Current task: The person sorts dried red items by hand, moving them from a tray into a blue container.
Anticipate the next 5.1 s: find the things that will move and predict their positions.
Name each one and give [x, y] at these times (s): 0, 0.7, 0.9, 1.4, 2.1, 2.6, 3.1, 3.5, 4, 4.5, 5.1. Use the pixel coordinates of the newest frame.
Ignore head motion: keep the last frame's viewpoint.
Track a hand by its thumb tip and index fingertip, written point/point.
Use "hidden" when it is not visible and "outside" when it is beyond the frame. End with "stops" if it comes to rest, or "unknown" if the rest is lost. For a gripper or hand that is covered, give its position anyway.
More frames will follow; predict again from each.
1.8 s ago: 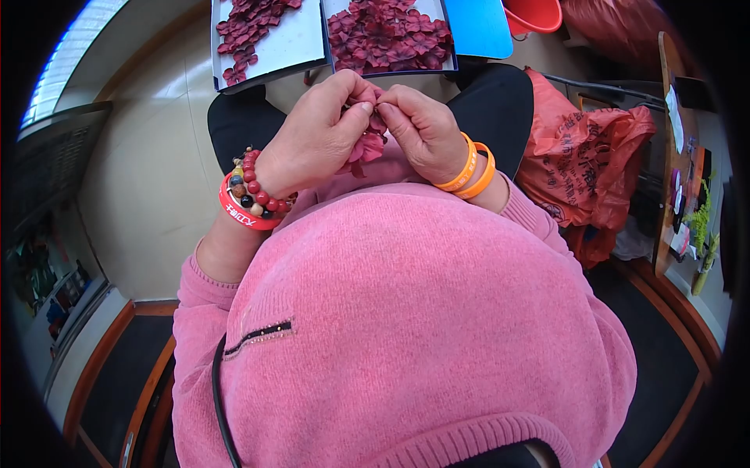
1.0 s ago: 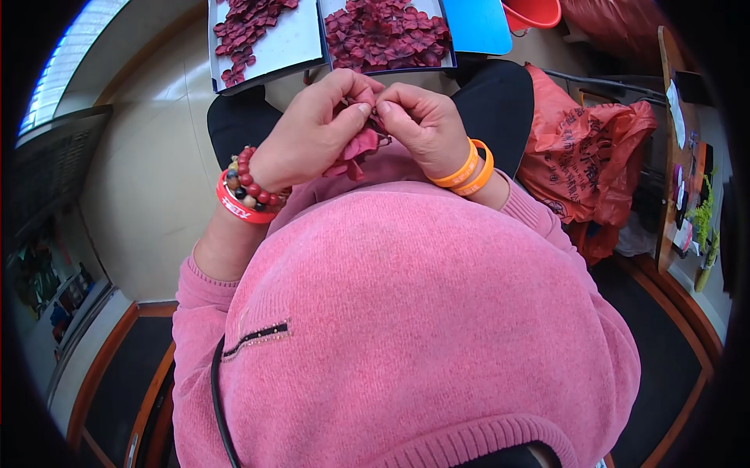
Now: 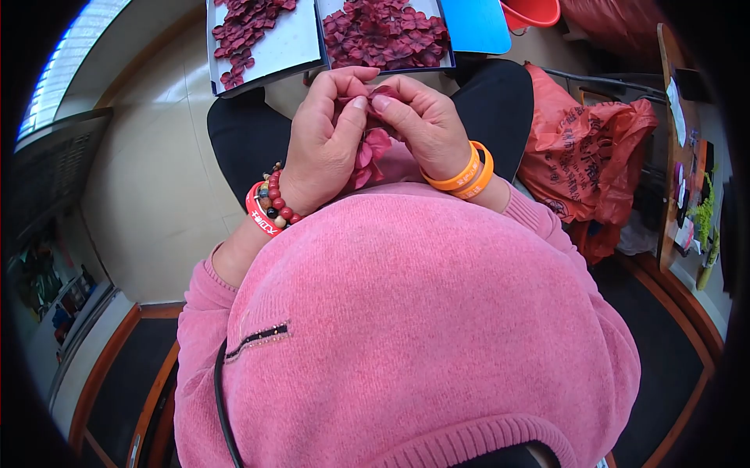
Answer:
dark red flower cluster: [369, 145] [375, 142] [373, 141] [364, 145] [376, 138] [378, 141] [384, 139] [378, 141] [387, 127] [377, 114] [329, 99]
left hand: [359, 98]/[366, 92] [362, 96]/[370, 89] [363, 93]/[370, 94] [361, 103]/[371, 95] [364, 92]/[370, 85] [361, 99]/[364, 88] [364, 98]/[373, 93] [366, 99]/[374, 92] [364, 96]/[372, 94] [333, 83]/[340, 68] [314, 71]/[321, 54]
right hand: [380, 102]/[366, 101] [379, 99]/[370, 95] [379, 96]/[372, 92] [378, 103]/[371, 98] [380, 104]/[376, 94] [378, 108]/[374, 94] [385, 100]/[375, 97] [385, 106]/[386, 103] [382, 93]/[375, 96] [383, 87]/[385, 87] [335, 70]/[336, 65]

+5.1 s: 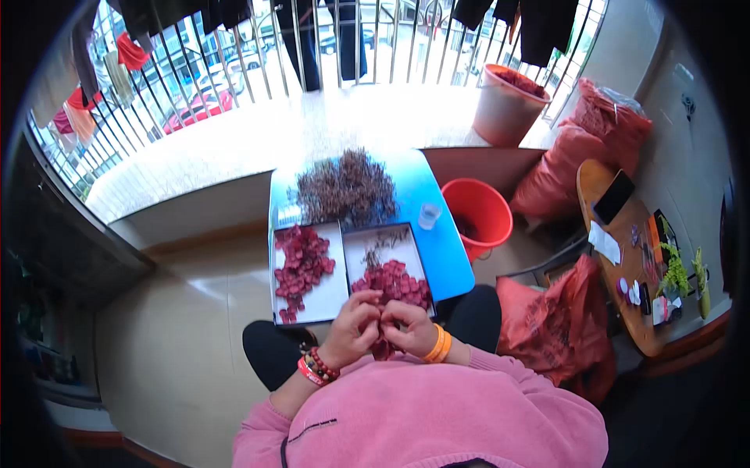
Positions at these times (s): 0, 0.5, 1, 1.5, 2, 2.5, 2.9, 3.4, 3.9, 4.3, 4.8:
dark red flower cluster: [382, 339] [400, 304] [405, 311] [386, 311] [392, 297] [390, 300] [394, 301] [395, 296] [397, 297] [403, 288] [404, 293]
left hand: [374, 325]/[379, 317] [387, 283]/[391, 282] [397, 293]/[398, 288] [383, 292]/[393, 289] [387, 300]/[390, 292] [371, 296]/[372, 289] [379, 305]/[380, 297] [385, 299]/[389, 291] [390, 305]/[394, 296] [389, 303]/[396, 296] [397, 294]/[399, 286]
right hand: [385, 326]/[386, 324] [401, 286]/[398, 284] [406, 295]/[404, 291] [404, 291]/[393, 291] [400, 302]/[398, 295] [402, 306]/[398, 300] [404, 301]/[402, 293] [408, 308]/[404, 303] [411, 305]/[410, 299] [414, 303]/[414, 299] [416, 306]/[417, 304]

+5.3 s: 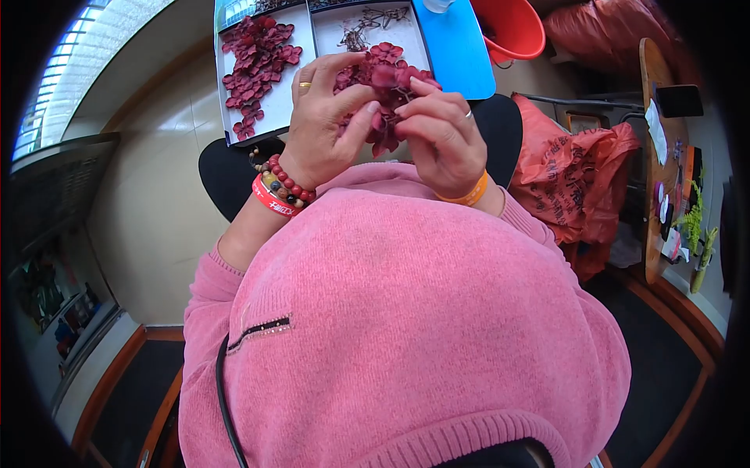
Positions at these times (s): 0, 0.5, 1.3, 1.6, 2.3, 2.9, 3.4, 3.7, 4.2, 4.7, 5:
dark red flower cluster: [387, 105] [386, 99] [381, 69] stops
tangled clump of brown stems: [354, 40] [354, 40] [354, 40] [354, 40] [358, 37] [353, 36] [347, 68] [350, 85] stops
small branched brown stem: hidden hidden hidden hidden hidden hidden [357, 44] [398, 63] [390, 92] [387, 134] [387, 147]
left hand: [370, 106]/[374, 98] [373, 120]/[374, 101] [323, 119]/[319, 115] [313, 118]/[310, 116] [350, 36]/[346, 28] [343, 42]/[346, 36] [349, 46]/[353, 39] [365, 47]/[367, 39] [375, 89]/[381, 88] [377, 120]/[375, 121] [373, 135]/[382, 128]
right hand: [407, 124]/[404, 122] [408, 117]/[407, 111] [455, 60]/[457, 59] [436, 87]/[436, 91] [426, 100]/[429, 101] [361, 37]/[359, 29] [366, 40]/[366, 39] [404, 54]/[407, 55] [398, 79]/[393, 79] [387, 118]/[387, 119] [384, 133]/[388, 133]

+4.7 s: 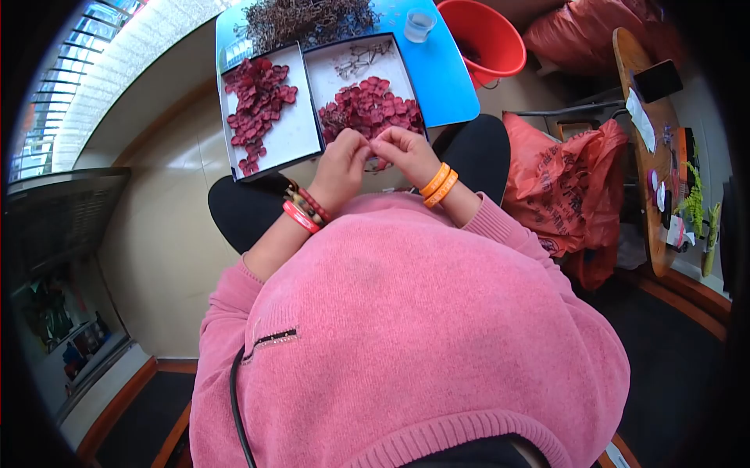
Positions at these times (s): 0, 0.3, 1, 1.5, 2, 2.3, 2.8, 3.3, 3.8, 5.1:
small branched brown stem: [375, 161] [377, 173] [404, 148] [395, 126] [370, 122] [372, 125] [367, 126] [367, 129] [370, 129] [381, 131]
single dark red petal piece: hidden hidden hidden [361, 99] [356, 119] [360, 122] [356, 122] [357, 125] [359, 124] [383, 120]
left hand: [365, 149]/[364, 150] [363, 163]/[370, 156] [342, 123]/[352, 114] [353, 101]/[349, 99] [351, 118]/[350, 110] [343, 130]/[359, 118] [352, 125]/[356, 123] [353, 124]/[357, 126] [356, 124]/[360, 126] [366, 152]/[369, 142]
right hand: [373, 146]/[374, 147] [373, 161]/[377, 161] [410, 154]/[414, 153] [398, 132]/[400, 132] [373, 120]/[377, 121] [371, 123]/[375, 125] [368, 130]/[373, 129] [368, 129]/[372, 130] [370, 128]/[372, 126] [378, 140]/[383, 131]

